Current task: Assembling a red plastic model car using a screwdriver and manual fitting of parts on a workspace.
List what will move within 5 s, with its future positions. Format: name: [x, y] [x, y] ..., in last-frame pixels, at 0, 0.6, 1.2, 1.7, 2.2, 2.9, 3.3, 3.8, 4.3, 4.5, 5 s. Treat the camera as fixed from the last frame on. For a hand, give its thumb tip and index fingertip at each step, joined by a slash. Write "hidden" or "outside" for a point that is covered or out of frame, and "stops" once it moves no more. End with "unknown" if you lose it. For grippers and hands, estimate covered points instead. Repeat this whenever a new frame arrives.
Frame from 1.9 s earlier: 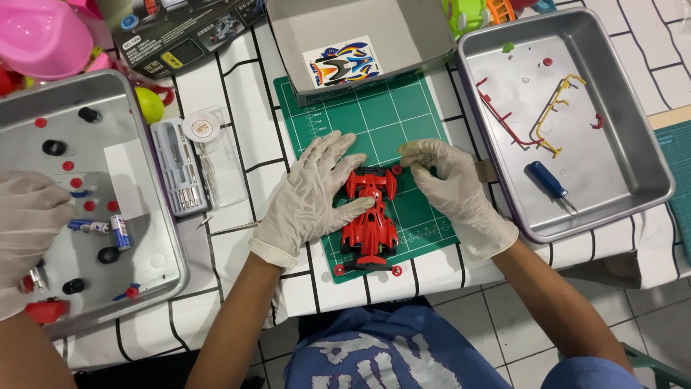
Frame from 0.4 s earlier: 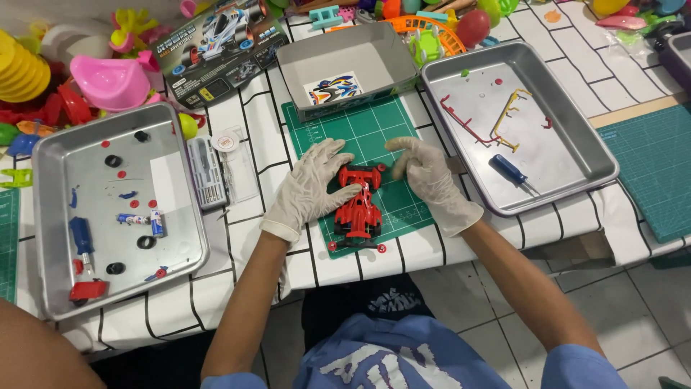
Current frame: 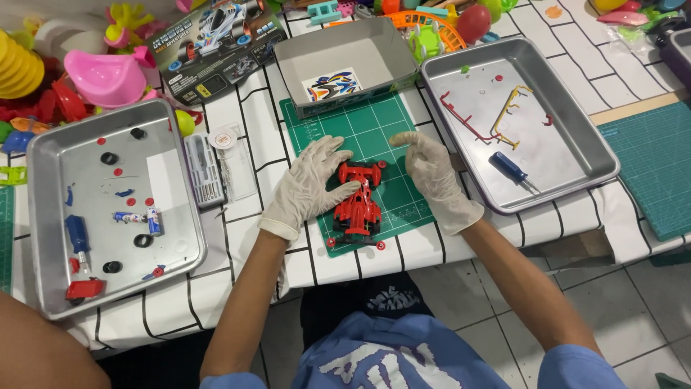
left hand: [361, 192]/[351, 155] [361, 189]/[352, 154] [360, 189]/[351, 154] [357, 166]/[353, 140] [355, 167]/[351, 149] [350, 175]/[345, 153] stops
right hand: [415, 160]/[388, 136] [416, 157]/[389, 134] [450, 158]/[435, 132] [527, 82]/[516, 66] [503, 79]/[491, 55] [397, 163]/[403, 121] [379, 161]/[388, 125] [378, 163]/[383, 124] [379, 165]/[378, 129] stops

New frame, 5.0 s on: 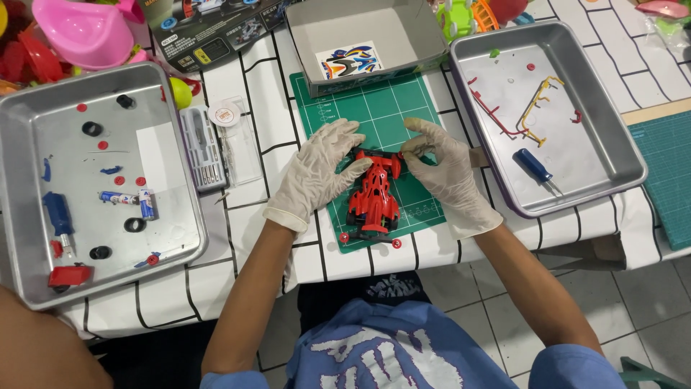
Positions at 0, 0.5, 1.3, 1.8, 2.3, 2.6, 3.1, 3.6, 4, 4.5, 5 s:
right hand: [403, 157]/[405, 121] [405, 157]/[402, 126] [404, 151]/[402, 125] [405, 152]/[403, 127] [406, 157]/[403, 130] [417, 147]/[423, 124] [410, 148]/[423, 116] [403, 151]/[412, 114] [402, 153]/[409, 121] stops

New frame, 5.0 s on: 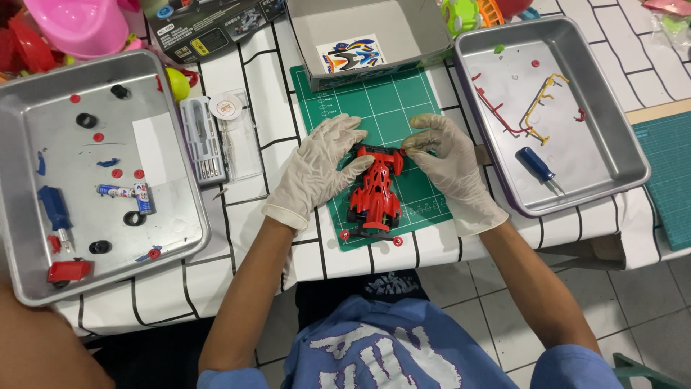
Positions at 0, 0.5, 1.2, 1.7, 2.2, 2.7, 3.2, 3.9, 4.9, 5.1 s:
right hand: [406, 151]/[412, 117] [404, 150]/[412, 122] [402, 149]/[409, 126] [401, 152]/[409, 130] [401, 153]/[408, 127] [404, 152]/[404, 130] [404, 152]/[405, 132] [405, 154]/[401, 133] stops

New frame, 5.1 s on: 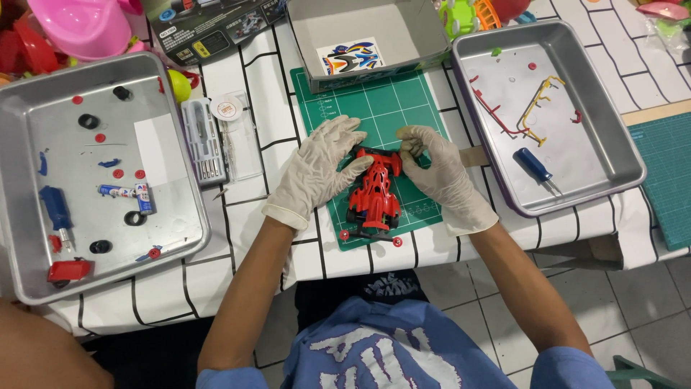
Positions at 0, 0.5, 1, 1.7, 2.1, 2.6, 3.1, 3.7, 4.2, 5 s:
blue-handled screwdriver: [536, 170] [536, 170] [536, 170] [520, 110] [437, 105] [417, 114] [410, 117] [418, 123] [419, 121] [409, 130]
left hand: [370, 164]/[366, 135] [370, 164]/[366, 135] [370, 159]/[366, 135] [404, 176]/[388, 152] [403, 173]/[391, 151] [401, 174]/[388, 151] stops
right hand: [402, 154]/[398, 136] [403, 154]/[399, 133] [538, 155]/[551, 136] [506, 110]/[514, 91] [434, 105]/[423, 99] [415, 113]/[402, 110] [407, 120]/[397, 117] [404, 125]/[401, 121] [410, 125]/[403, 121] [411, 125]/[395, 121]

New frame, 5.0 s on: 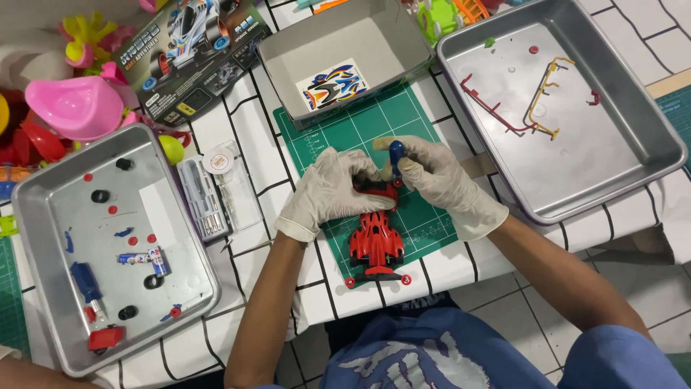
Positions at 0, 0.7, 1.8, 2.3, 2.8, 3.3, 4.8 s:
blue-handled screwdriver: [396, 158] [397, 160] [405, 152] [406, 163] [509, 124] [537, 169] [537, 169]
small red roller wheel: [533, 50] [533, 50] [533, 50] [533, 50] [533, 50] [533, 50] [351, 149]
left hand: [394, 203]/[378, 185] [393, 207]/[378, 190] [392, 205]/[375, 189] [393, 207]/[376, 189] [394, 207]/[375, 191] [379, 170]/[370, 172] [348, 145]/[340, 123]
right hand: [396, 155]/[380, 150] [377, 174]/[375, 155] [387, 160]/[386, 149] [392, 177]/[386, 159] [484, 135]/[490, 117] [523, 134]/[554, 137] [339, 159]/[340, 136]

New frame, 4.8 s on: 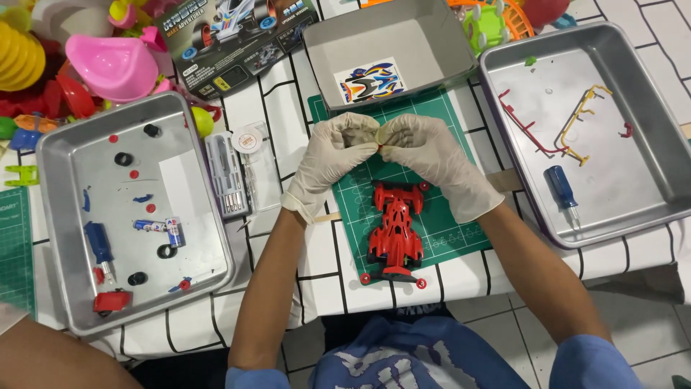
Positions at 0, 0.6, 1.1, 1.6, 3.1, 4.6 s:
small red roller wheel: [380, 148] [376, 146] [377, 152] [369, 179] [364, 187] [366, 190]
left hand: [384, 144]/[380, 121] [380, 146]/[371, 111] [370, 140]/[368, 114] [368, 123]/[377, 118] [366, 121]/[374, 124] [363, 119]/[374, 126]
right hand: [372, 156]/[377, 134] [375, 153]/[377, 120] [375, 160]/[370, 133] [372, 185]/[358, 165] [364, 192]/[354, 167] [364, 193]/[354, 172]

